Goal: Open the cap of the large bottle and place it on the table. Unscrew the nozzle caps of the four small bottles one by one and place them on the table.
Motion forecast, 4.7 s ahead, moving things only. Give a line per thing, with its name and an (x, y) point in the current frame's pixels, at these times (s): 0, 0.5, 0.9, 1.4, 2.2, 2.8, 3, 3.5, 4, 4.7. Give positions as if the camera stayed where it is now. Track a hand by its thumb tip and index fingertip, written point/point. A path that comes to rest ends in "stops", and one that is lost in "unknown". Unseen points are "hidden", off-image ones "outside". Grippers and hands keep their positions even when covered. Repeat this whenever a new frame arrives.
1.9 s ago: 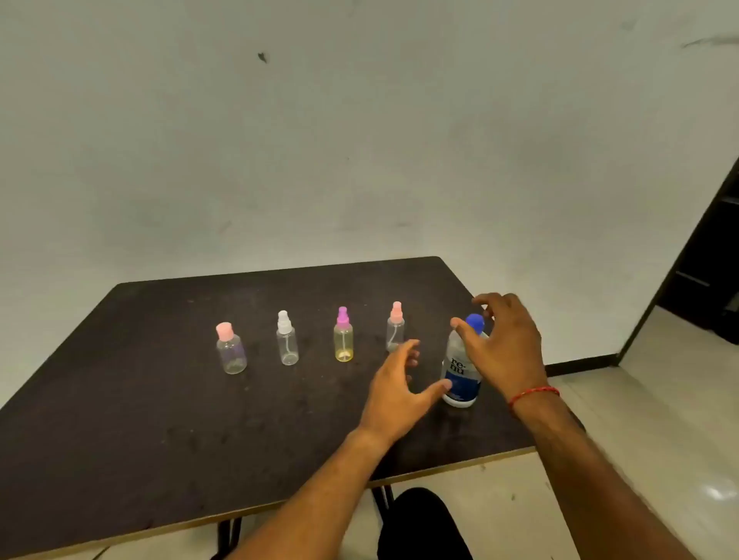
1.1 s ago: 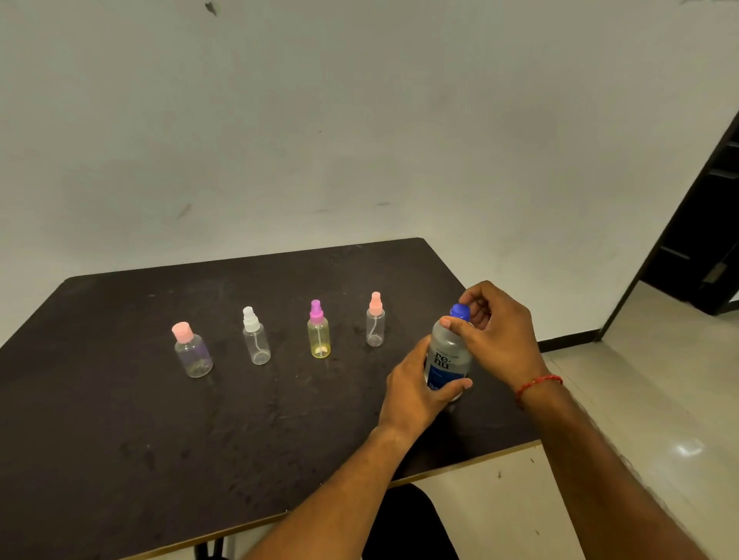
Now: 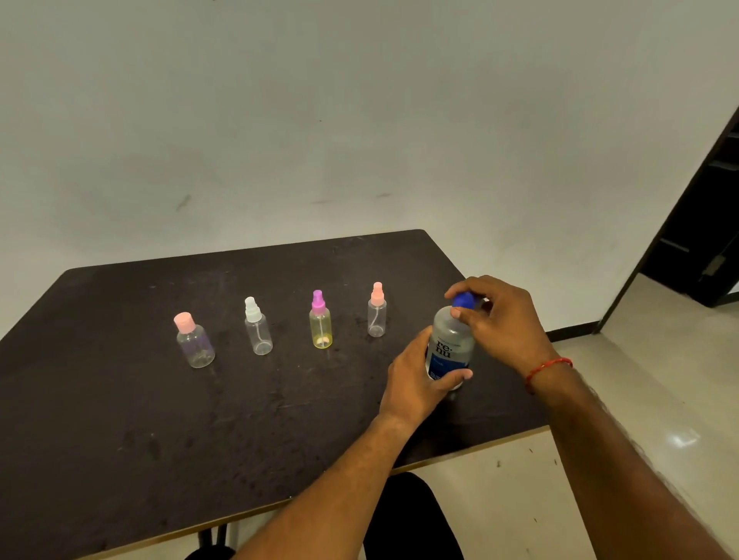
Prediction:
blue bottle cap: (464, 301) (503, 368) (492, 384) stops
small clear spray bottle: (376, 320) (376, 320) (376, 320) (376, 320) (360, 332) (347, 341) stops
pink spray nozzle: (378, 293) (378, 293) (378, 293) (378, 293) (378, 293) (360, 307) (354, 310) stops
left hand: (471, 370)/(443, 328) (466, 369)/(439, 324) (450, 367)/(430, 318) (434, 345)/(415, 319) (347, 349)/(347, 340) (363, 350)/(342, 321) (354, 351)/(343, 331) stops
right hand: (450, 311)/(447, 297) (492, 373)/(500, 350) (487, 393)/(495, 381) (493, 384)/(508, 367) (361, 299)/(379, 274) (344, 312)/(352, 312) (336, 318)/(347, 318) (343, 330)/(336, 302) (337, 326)/(343, 296) (344, 321)/(347, 296)

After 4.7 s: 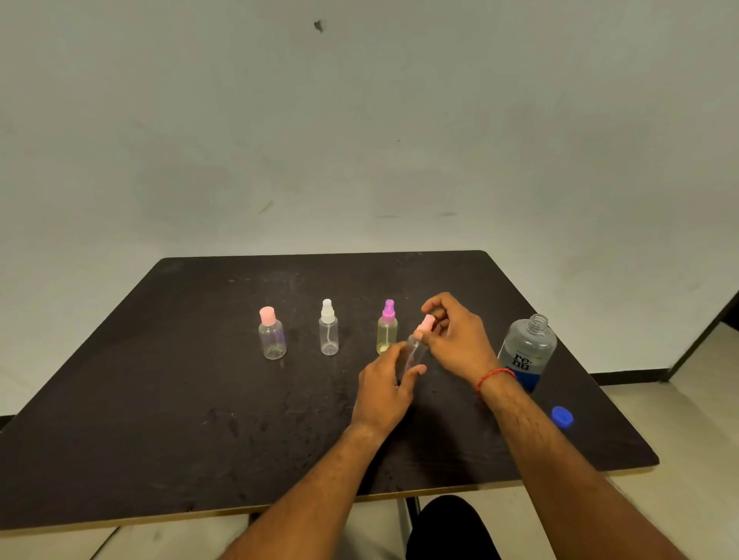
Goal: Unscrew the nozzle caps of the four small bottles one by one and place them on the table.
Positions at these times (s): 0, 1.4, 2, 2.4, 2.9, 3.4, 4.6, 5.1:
small clear spray bottle: (412, 354) (411, 357) (414, 347) (431, 337) (436, 327) stops
pink spray nozzle: (425, 326) (429, 326) (500, 324) (464, 361) hidden hidden hidden (442, 357)
left hand: (421, 365)/(410, 343) (422, 364)/(410, 342) (423, 359)/(412, 338) (439, 351)/(430, 340) (440, 341)/(433, 333) (443, 344)/(436, 330) (372, 349)/(360, 339) (372, 357)/(357, 335)
right hand: (416, 333)/(422, 309) (411, 329)/(420, 323) (486, 321)/(487, 307) (453, 359)/(463, 352) (455, 355)/(459, 343) (452, 356)/(459, 338) (425, 331)/(434, 315) (374, 314)/(388, 305)

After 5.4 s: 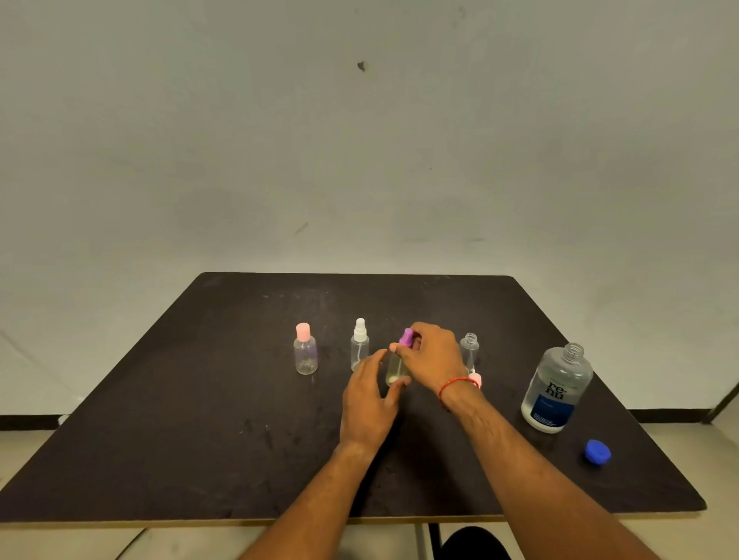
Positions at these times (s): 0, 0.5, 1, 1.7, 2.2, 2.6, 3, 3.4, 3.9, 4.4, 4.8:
small yellow spray bottle: (397, 365) (394, 375) (401, 381) (398, 379) (398, 380) (399, 375) (392, 366) (407, 350) (410, 348) stops
purple spray nozzle: (406, 338) (403, 344) (418, 351) (411, 351) (412, 349) (434, 331) (458, 356) (442, 375) (437, 376) stops
left hand: (403, 377)/(385, 349) (410, 385)/(400, 364) (416, 389)/(404, 364) (415, 385)/(401, 365) (415, 386)/(402, 366) (411, 385)/(398, 362) (402, 376)/(395, 357) (417, 363)/(407, 349) stops
right hand: (395, 344)/(404, 347) (391, 353)/(401, 355) (396, 360)/(410, 357) (410, 363)/(397, 355) (409, 362)/(396, 344) (435, 340)/(420, 333) (447, 352)/(456, 353) (433, 374)/(440, 375) stops

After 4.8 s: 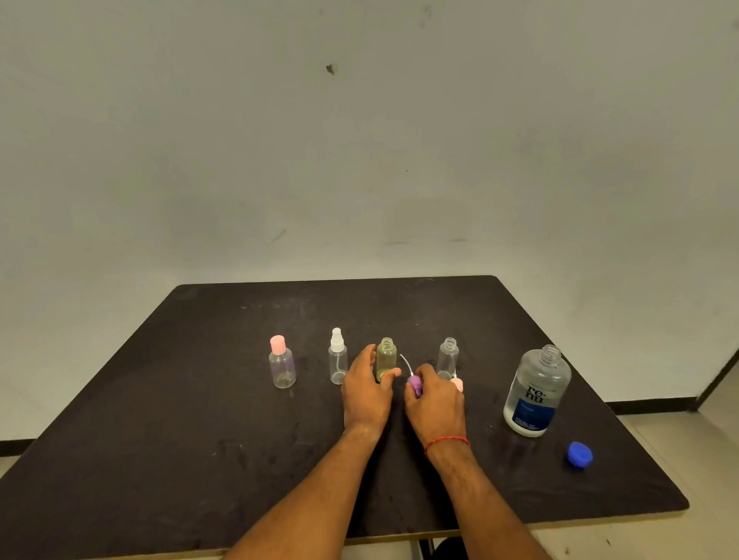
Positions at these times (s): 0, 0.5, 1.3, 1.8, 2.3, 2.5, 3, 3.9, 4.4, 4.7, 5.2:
small clear spray bottle: (337, 366) (337, 366) (334, 367) (319, 381) (320, 385) (322, 383) (319, 384) (323, 379) (320, 375) (327, 363) (328, 359)
white spray nozzle: (336, 339) (336, 339) (337, 338) (329, 351) (330, 355) (331, 356) (328, 360) (339, 347) (371, 369) (361, 386) (358, 387)
left hand: (398, 369)/(385, 352) (363, 374)/(347, 361) (334, 378)/(315, 357) (335, 384)/(325, 361) (336, 384)/(330, 363) (338, 385)/(331, 363) (336, 384)/(329, 363) (341, 383)/(330, 364) (336, 381)/(327, 362) (342, 368)/(332, 354) (341, 367)/(329, 358)
right hand: (411, 381)/(415, 384) (407, 381)/(414, 383) (324, 343)/(338, 335) (316, 358)/(329, 358) (318, 368)/(325, 349) (327, 367)/(327, 357) (328, 371)/(315, 362) (343, 361)/(327, 353) (365, 363)/(372, 366) (358, 386)/(361, 385) (350, 388)/(355, 385)

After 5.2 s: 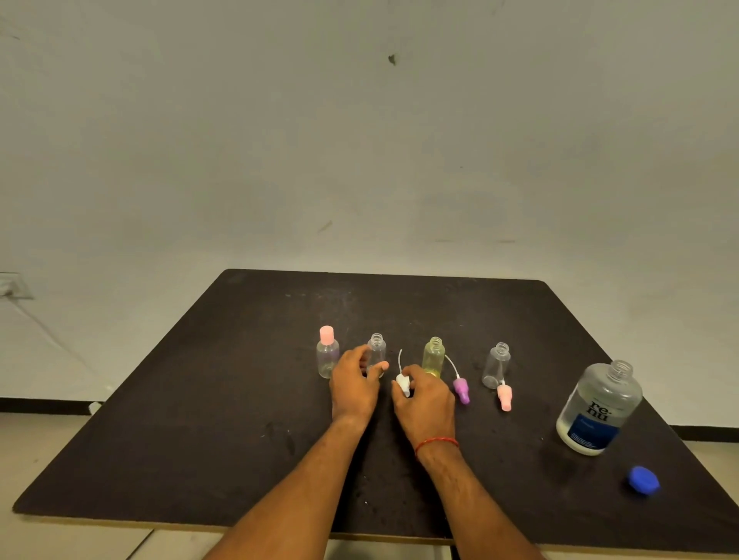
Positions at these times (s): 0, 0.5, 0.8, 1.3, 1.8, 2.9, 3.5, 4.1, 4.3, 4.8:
white spray nozzle: (403, 383) (402, 384) (401, 384) (383, 385) stops
small purple-tinted bottle: (327, 359) (327, 359) (327, 359) (327, 359) (327, 359) (304, 366) (304, 373) stops
pink round cap: (327, 335) (327, 335) (327, 335) (327, 335) (327, 335) (314, 335) (311, 342) (312, 346) (315, 342) (319, 344)
left hand: (385, 362)/(373, 352) (387, 366)/(375, 353) (387, 366)/(375, 354) (380, 371)/(357, 351) (320, 372)/(304, 357) (322, 374)/(302, 349) (324, 376)/(314, 359) (326, 378)/(316, 359) stops
right hand: (395, 384)/(400, 381) (396, 383)/(402, 384) (394, 383)/(404, 386) (391, 381)/(406, 381) (389, 381)/(399, 373) (301, 338)/(312, 338) (305, 347)/(309, 348) (320, 358)/(300, 350) (298, 351)/(306, 339) (310, 354)/(310, 351)

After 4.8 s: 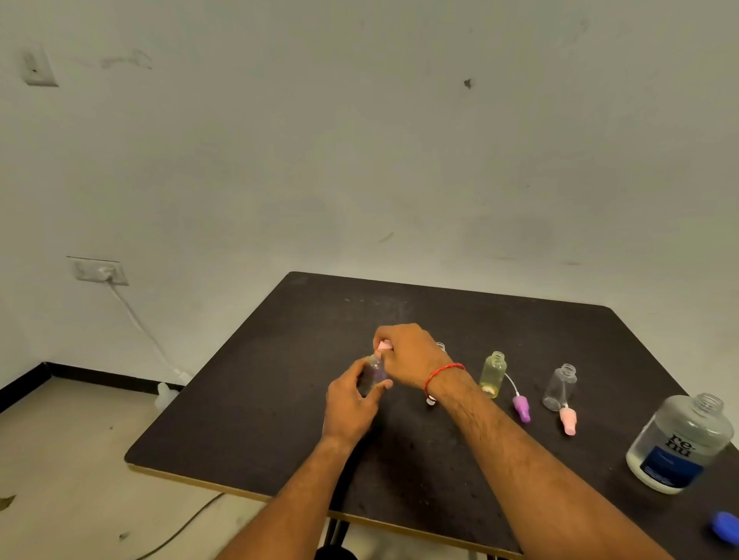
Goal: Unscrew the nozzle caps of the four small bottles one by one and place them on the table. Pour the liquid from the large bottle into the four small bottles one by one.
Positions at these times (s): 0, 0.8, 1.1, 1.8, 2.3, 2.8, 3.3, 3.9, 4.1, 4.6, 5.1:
large clear bottle with blue label: (679, 443) (679, 443) (679, 443) (679, 443) (679, 443) (679, 443) (679, 443) (678, 438) (677, 437) (653, 392) (643, 386)
small clear spray bottle: (560, 388) (560, 388) (560, 388) (560, 388) (560, 388) (560, 388) (560, 388) (560, 381) (560, 380) (579, 375) (580, 376)
small purple-tinted bottle: (372, 372) (372, 353) (377, 358) stops
pink round cap: (385, 346) (399, 373) stops
left hand: (392, 383)/(382, 361) (384, 365)/(374, 353) (389, 369)/(379, 355) (385, 371)/(375, 348) (391, 367)/(366, 344) (383, 374)/(368, 357) (527, 412)/(521, 396) (574, 390)/(545, 367) (569, 387)/(560, 382) (596, 386)/(591, 367) (597, 392)/(597, 375)
right hand: (377, 354)/(377, 352) (399, 378)/(396, 377) (401, 374)/(398, 379) (402, 367)/(403, 364) (402, 390)/(405, 368) (422, 413)/(426, 392) (641, 469)/(677, 463) (643, 443)/(716, 413) (641, 441)/(705, 408) (631, 416)/(666, 360) (637, 411)/(646, 347)

